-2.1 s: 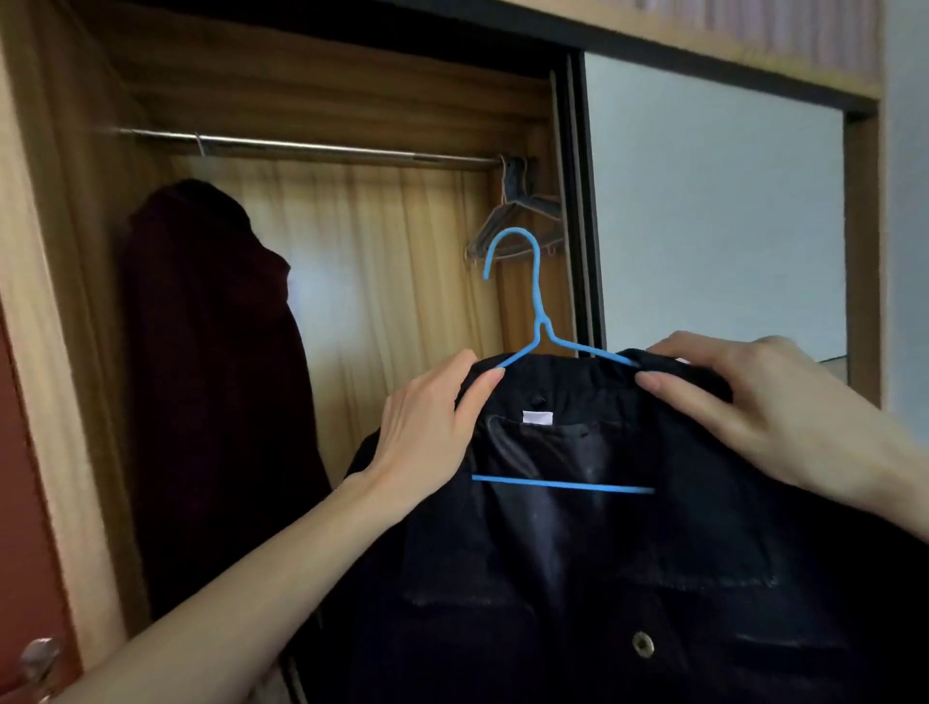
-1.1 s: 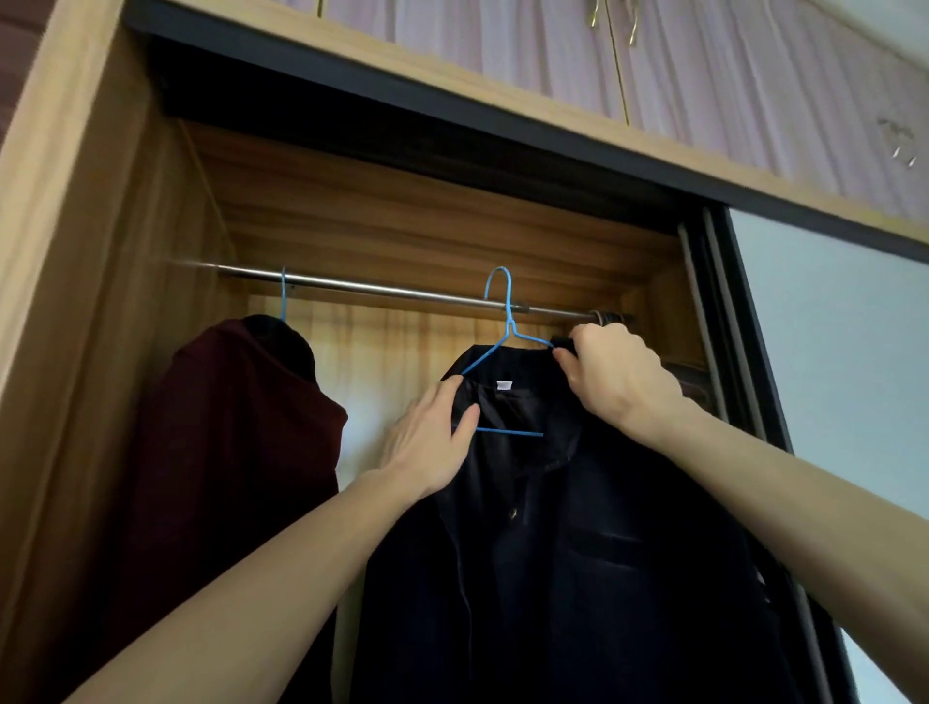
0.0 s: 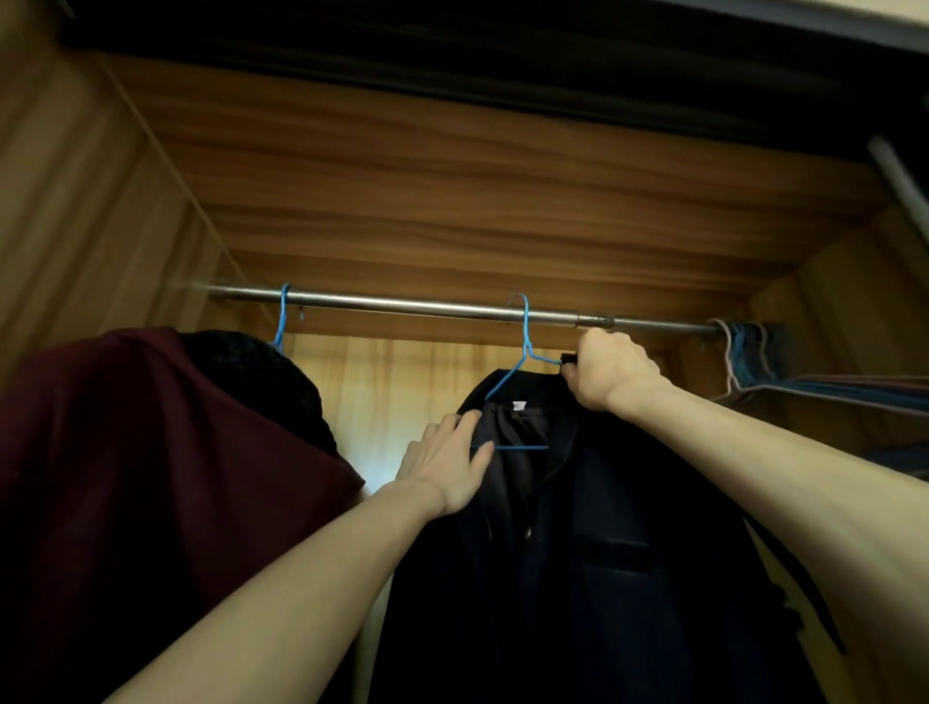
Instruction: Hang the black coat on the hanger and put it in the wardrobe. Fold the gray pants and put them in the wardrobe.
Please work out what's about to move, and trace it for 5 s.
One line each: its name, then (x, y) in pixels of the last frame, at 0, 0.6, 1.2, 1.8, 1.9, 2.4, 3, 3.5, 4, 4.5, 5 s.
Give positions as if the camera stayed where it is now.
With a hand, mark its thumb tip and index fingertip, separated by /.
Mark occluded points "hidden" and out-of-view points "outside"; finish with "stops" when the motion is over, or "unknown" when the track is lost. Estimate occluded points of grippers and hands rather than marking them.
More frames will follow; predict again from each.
black coat: (581, 552) (574, 589) outside outside outside outside outside hidden hidden hidden hidden
left hand: (488, 440)/(478, 413) (460, 444)/(461, 421) (434, 561)/(431, 503) unknown
right hand: (570, 369)/(581, 368) (557, 386)/(583, 376) (564, 551)/(595, 451) unknown

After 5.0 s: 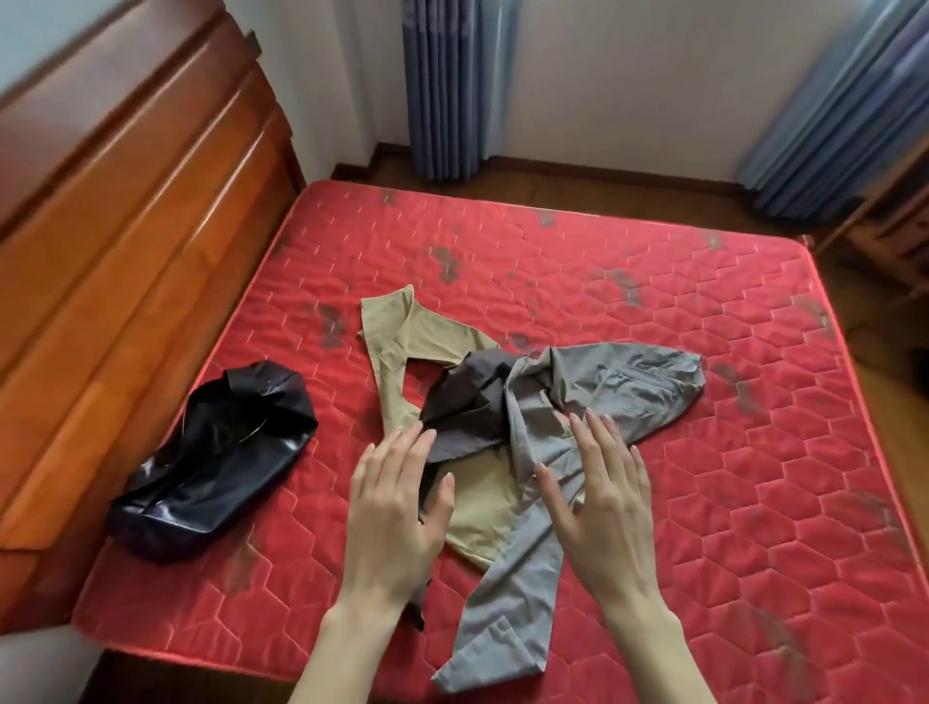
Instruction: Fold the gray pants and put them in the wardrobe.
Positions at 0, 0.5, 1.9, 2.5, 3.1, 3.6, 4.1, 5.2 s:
light gray pants: (559, 421) (559, 421) (565, 457) (587, 443) (554, 459) (553, 482) (548, 484) (670, 476)
left hand: (445, 477)/(431, 431) (491, 446)/(488, 424) (490, 516)/(482, 506) (573, 415)/(572, 410) (539, 495)/(540, 490) (527, 542)/(508, 540) (529, 397)/(508, 380) (637, 356)/(630, 348)
right hand: (543, 470)/(575, 416) (533, 447)/(555, 425) (559, 485)/(581, 480) (590, 425)/(623, 415) (582, 443)/(593, 426) (627, 474)/(625, 480) (616, 429)/(632, 428) (843, 457)/(847, 448)

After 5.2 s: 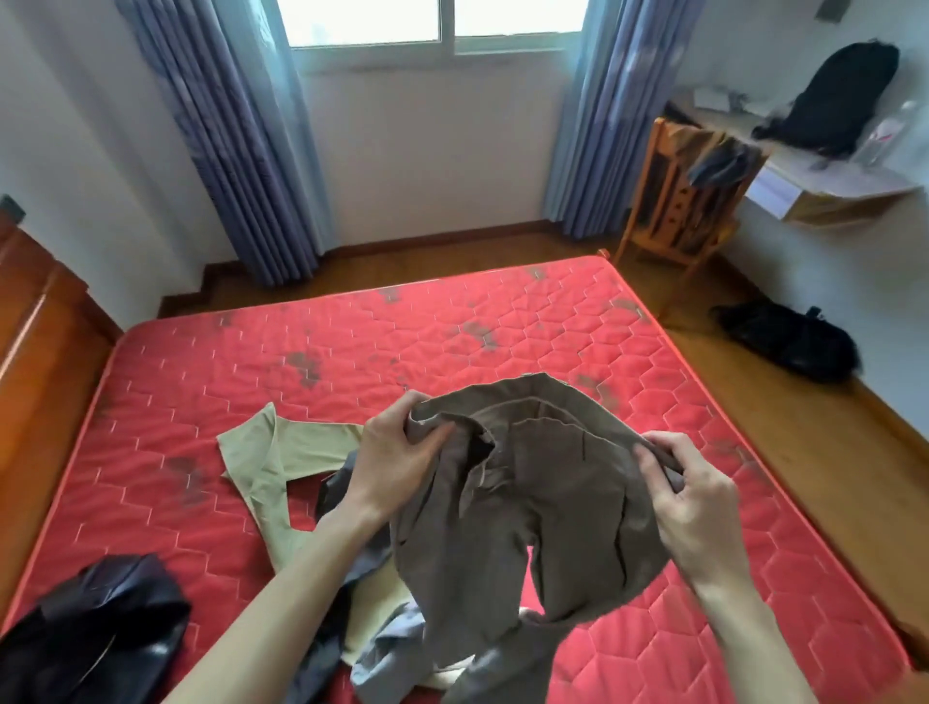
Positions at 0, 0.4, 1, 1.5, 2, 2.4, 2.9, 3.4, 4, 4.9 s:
light gray pants: (530, 523) (661, 454) (788, 320) (885, 331) (917, 331) (838, 304) (765, 268) (624, 124) (669, 190) (566, 491)
left hand: (452, 428)/(441, 424) (549, 276)/(530, 293) (630, 106)/(617, 128) (894, 108)/(891, 144) outside outside/(869, 41) (726, 98)/(699, 82) outside (644, 149)/(642, 137) outside/(617, 691)
right hand: (634, 456)/(632, 449) (831, 274)/(819, 293) outside outside outside (917, 107)/(826, 124) (813, 103)/(793, 55) outside (722, 156)/(705, 128) outside/(648, 681)

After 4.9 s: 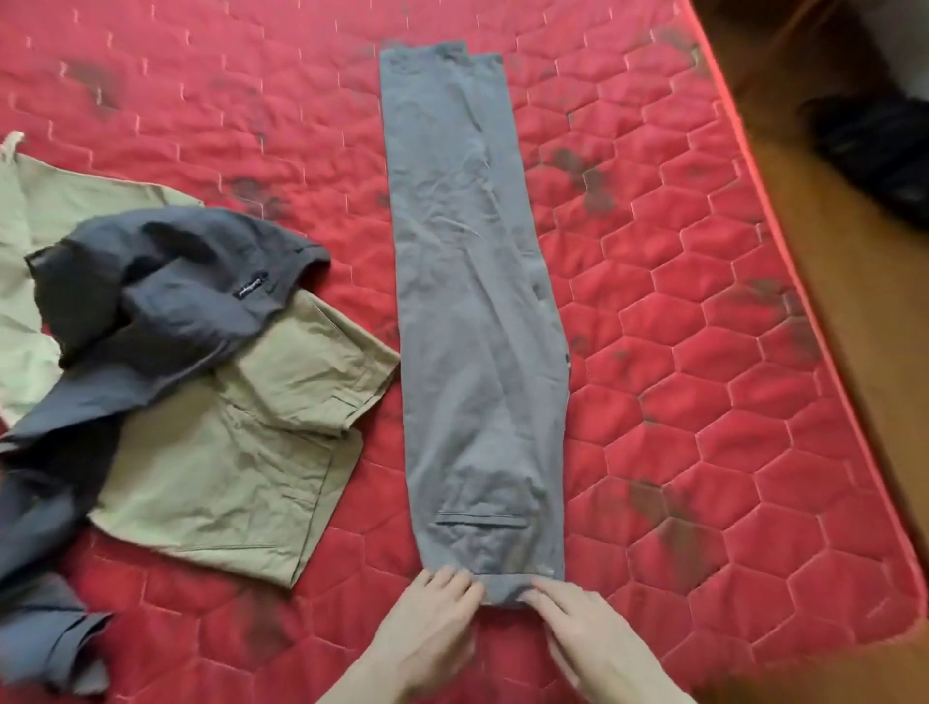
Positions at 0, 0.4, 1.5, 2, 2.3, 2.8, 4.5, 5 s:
light gray pants: (476, 327) (480, 355) (482, 370) (487, 383) (479, 363) (476, 351) (476, 321) (476, 327)
left hand: (463, 653)/(473, 619) (478, 489)/(471, 449) (430, 505)/(472, 482) (461, 557)/(476, 517) (433, 466)/(432, 498) (454, 465)/(434, 427) (435, 478)/(446, 421) (438, 491)/(453, 438)
right hand: (557, 674)/(523, 615) (491, 476)/(490, 436) (563, 499)/(519, 476) (541, 532)/(514, 512) (529, 474)/(542, 484) (550, 454)/(561, 429) (570, 441)/(527, 427) (565, 455)/(529, 440)

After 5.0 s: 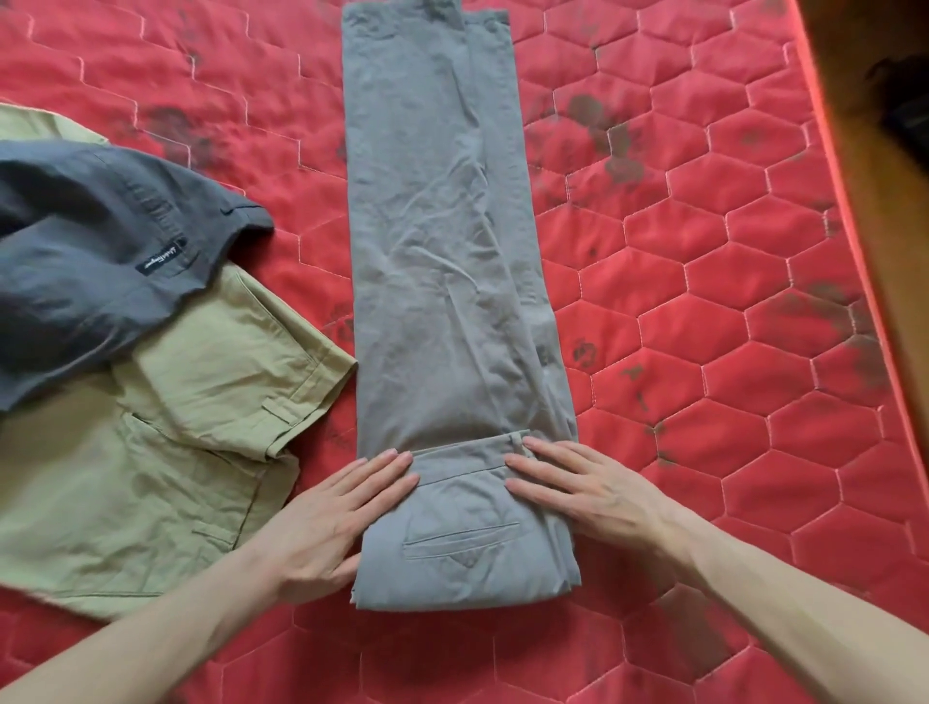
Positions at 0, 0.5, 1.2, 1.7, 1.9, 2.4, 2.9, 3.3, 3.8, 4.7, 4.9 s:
light gray pants: (453, 327) (455, 317) (449, 299) (450, 293) (454, 294) (453, 298) (457, 352) (454, 340) stops
left hand: (387, 541)/(413, 470) (357, 491)/(384, 502) (390, 471)/(365, 420) (432, 468)/(426, 407) (369, 485)/(408, 414) (393, 489)/(407, 406) (352, 477)/(382, 480) (379, 421)/(380, 441) (363, 413)/(362, 434) (373, 479)/(390, 390) (371, 485)/(391, 401)
right hand: (555, 499)/(510, 475) (557, 491)/(552, 458) (541, 426)/(550, 386) (518, 430)/(516, 375) (623, 431)/(547, 387) (572, 441)/(526, 392) (553, 484)/(547, 464) (557, 386)/(534, 420) (556, 362)/(548, 358) (554, 445)/(527, 394) (567, 447)/(535, 400)

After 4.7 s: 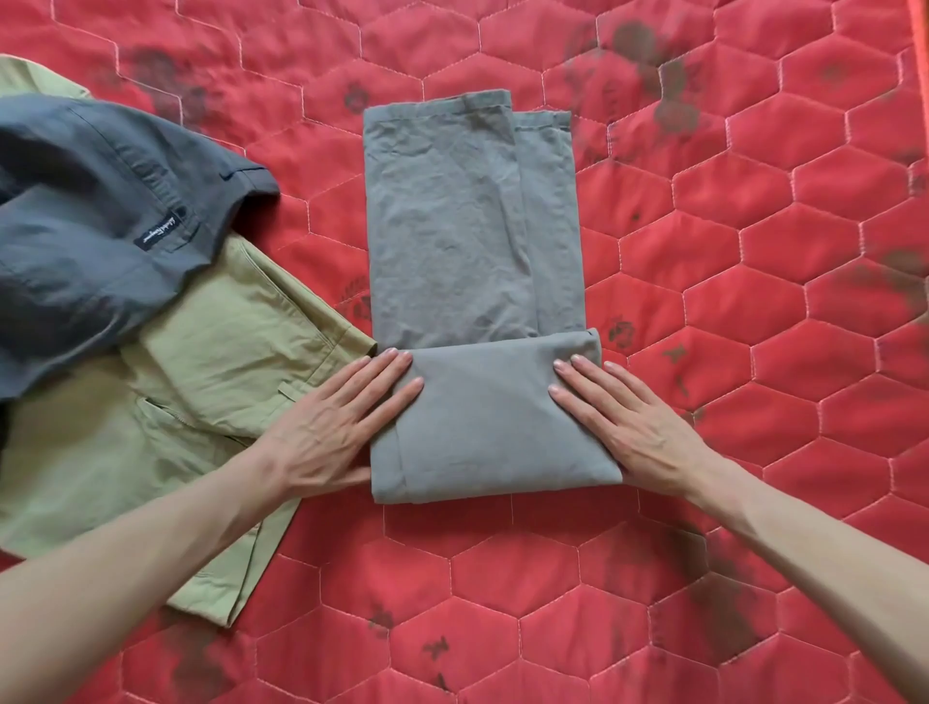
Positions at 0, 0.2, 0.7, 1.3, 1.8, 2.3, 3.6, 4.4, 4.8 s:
light gray pants: (479, 319) (481, 325) (483, 350) (473, 337) (476, 334) (483, 336) (473, 313) hidden hidden
left hand: (396, 466)/(412, 374) (395, 476)/(414, 387) (354, 396)/(404, 396) (420, 415)/(422, 343) (388, 429)/(426, 364) (388, 415)/(408, 350) (353, 352)/(352, 338) unknown
right hand: (586, 432)/(558, 380) (600, 436)/(568, 387) (586, 397)/(582, 361) (530, 381)/(548, 311) (546, 424)/(550, 325) (585, 391)/(577, 340) (601, 304)/(596, 282) unknown

